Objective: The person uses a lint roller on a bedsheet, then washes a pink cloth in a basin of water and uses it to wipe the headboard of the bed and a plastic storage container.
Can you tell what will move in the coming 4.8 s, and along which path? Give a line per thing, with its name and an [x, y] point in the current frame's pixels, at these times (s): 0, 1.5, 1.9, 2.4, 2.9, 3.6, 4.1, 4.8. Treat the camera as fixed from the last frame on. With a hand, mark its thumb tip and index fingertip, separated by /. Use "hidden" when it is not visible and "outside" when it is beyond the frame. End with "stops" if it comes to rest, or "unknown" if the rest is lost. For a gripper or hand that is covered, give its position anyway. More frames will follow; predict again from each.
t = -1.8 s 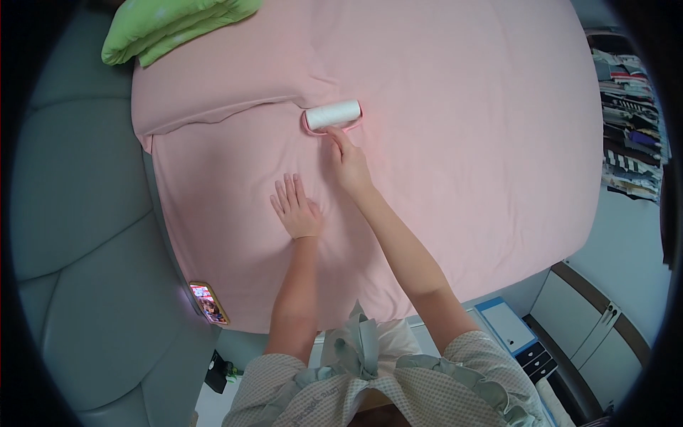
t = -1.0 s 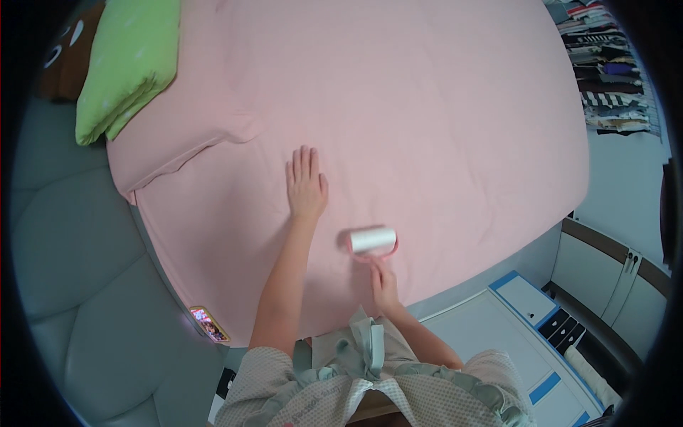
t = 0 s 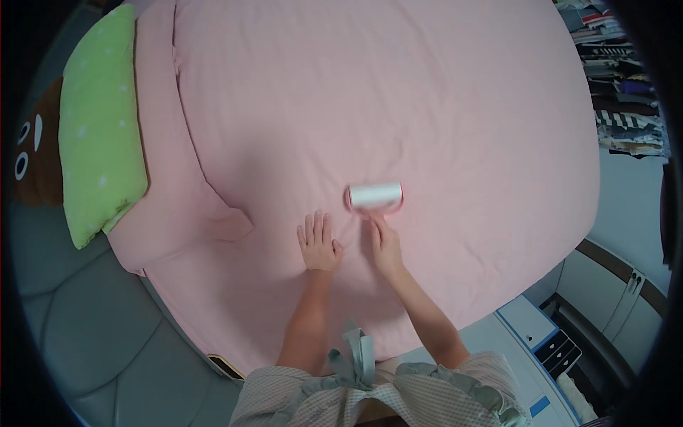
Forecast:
pink lint roller with white roll: [375, 201] [407, 378] [456, 352] [519, 258] [524, 240] [462, 345] [441, 368] [290, 426]
left hand: [334, 241]/[327, 213] [371, 350]/[375, 338] [392, 300]/[394, 284] [415, 232]/[411, 211] [412, 234]/[404, 212] [419, 306]/[426, 292] [398, 342]/[405, 330] [314, 367]/[308, 353]
right hand: [375, 224]/[369, 214] [402, 371]/[399, 365] [432, 313]/[430, 304] [442, 213]/[436, 204] [443, 209]/[437, 200] [443, 333]/[440, 327] [439, 358]/[436, 352] [309, 369]/[302, 361]

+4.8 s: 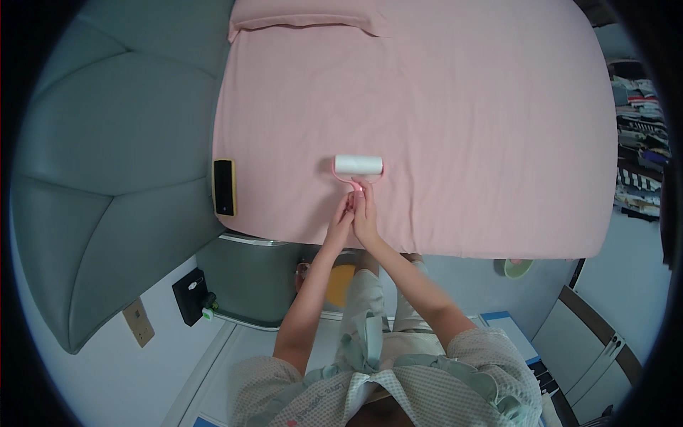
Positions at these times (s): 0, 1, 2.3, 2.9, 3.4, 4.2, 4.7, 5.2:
pink lint roller with white roll: [357, 172] [308, 169] [335, 179] stops
light green plastic basin: [518, 266] [518, 266] [518, 266] [518, 266] [518, 266] [518, 266] [519, 258] [529, 276]
left hand: [353, 208]/[352, 192] [317, 204]/[300, 185] [534, 300]/[540, 290] [550, 295]/[554, 291] [535, 285]/[539, 279] [500, 246]/[500, 236] [500, 235]/[501, 229] [511, 254]/[512, 249]
right hand: [359, 192]/[353, 180] [325, 192]/[325, 170] [530, 330]/[537, 325] [526, 336]/[532, 334] [525, 332]/[529, 329] [503, 282]/[504, 283] [508, 273]/[511, 272] [513, 290]/[516, 290]

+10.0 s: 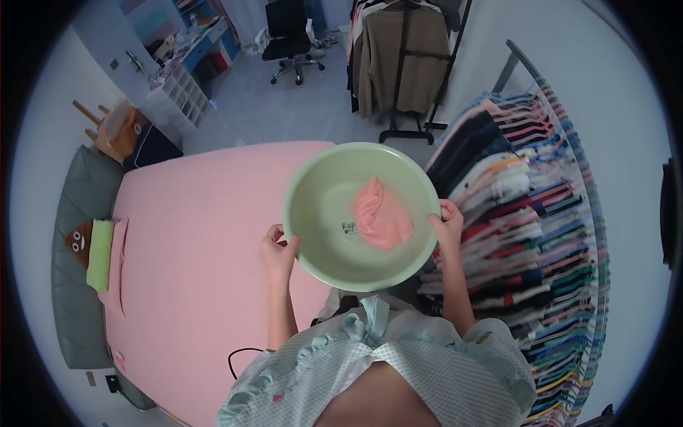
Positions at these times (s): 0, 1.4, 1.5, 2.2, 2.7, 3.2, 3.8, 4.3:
light green plastic basin: [362, 217] [294, 55] [291, 55] [237, 61] [199, 78] [182, 106] [196, 137] [209, 148]
pink cloth: [381, 216] [301, 46] [298, 46] [241, 53] [201, 71] [182, 99] [194, 132] [208, 142]
left hand: [293, 236]/[289, 233] [263, 69]/[261, 72] [260, 68]/[259, 71] [219, 75]/[218, 78] [186, 91]/[186, 94] [175, 119]/[174, 122] [192, 149]/[190, 153] [207, 158]/[203, 161]
right hand: [429, 215]/[432, 203] [325, 39]/[324, 36] [321, 38]/[320, 36] [254, 41]/[252, 40] [211, 59]/[210, 58] [189, 87]/[189, 86] [202, 120]/[203, 119] [214, 133]/[214, 131]

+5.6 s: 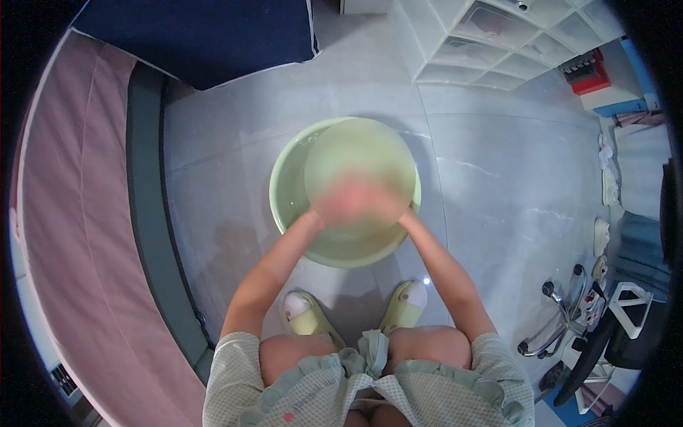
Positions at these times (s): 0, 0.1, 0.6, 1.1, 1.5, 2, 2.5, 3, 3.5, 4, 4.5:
pink cloth: [354, 195] [359, 196] [359, 189] [357, 196] [354, 191] [352, 187] [355, 176] [349, 186] [344, 194] [352, 178] [342, 192]
left hand: [343, 184]/[354, 184] [338, 184]/[349, 184] [316, 183]/[309, 175] [337, 210]/[336, 197] [341, 196]/[332, 180] [331, 194]/[332, 192] [338, 185]/[336, 170] [334, 198]/[322, 167] [332, 204]/[332, 183] [358, 203]/[359, 194] [326, 173]/[352, 176]
right hand: [368, 199]/[370, 180] [371, 199]/[373, 181] [371, 182]/[374, 168] [372, 190]/[372, 185] [366, 185]/[366, 176] [364, 183]/[368, 185] [376, 161]/[379, 163] [364, 189]/[365, 173] [364, 194]/[359, 183] [355, 172]/[362, 166] [346, 194]/[355, 193]

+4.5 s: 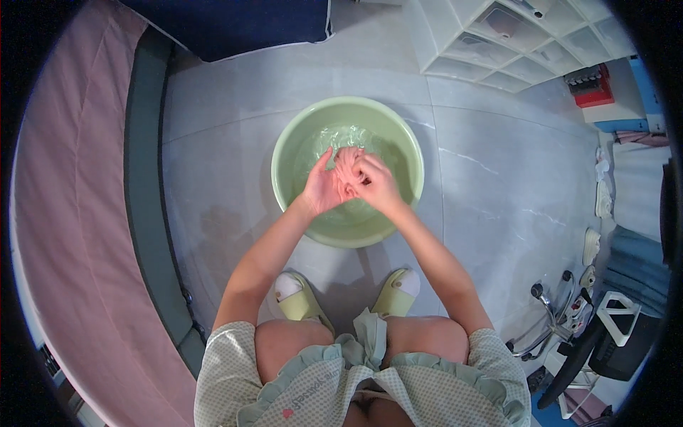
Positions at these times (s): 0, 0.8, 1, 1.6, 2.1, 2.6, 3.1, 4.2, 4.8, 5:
pink cloth: [348, 171] [358, 176] [368, 172] [347, 187] [358, 189] [357, 192] [354, 214] [354, 205] [363, 202] [365, 206]
left hand: [333, 151]/[358, 156] [367, 196]/[363, 193] [374, 196]/[374, 194] [359, 201]/[355, 200] [356, 191]/[352, 184] [352, 193]/[352, 179] [373, 203]/[367, 225] [359, 194]/[366, 180] [375, 210]/[379, 214] [382, 220]/[387, 225]
right hand: [352, 173]/[361, 172] [359, 156]/[351, 161] [379, 149]/[371, 170] [370, 196]/[355, 164] [361, 195]/[370, 191] [351, 203]/[353, 196] [358, 193]/[347, 179] [344, 213]/[359, 211] [371, 195]/[365, 167] [361, 202]/[352, 196]

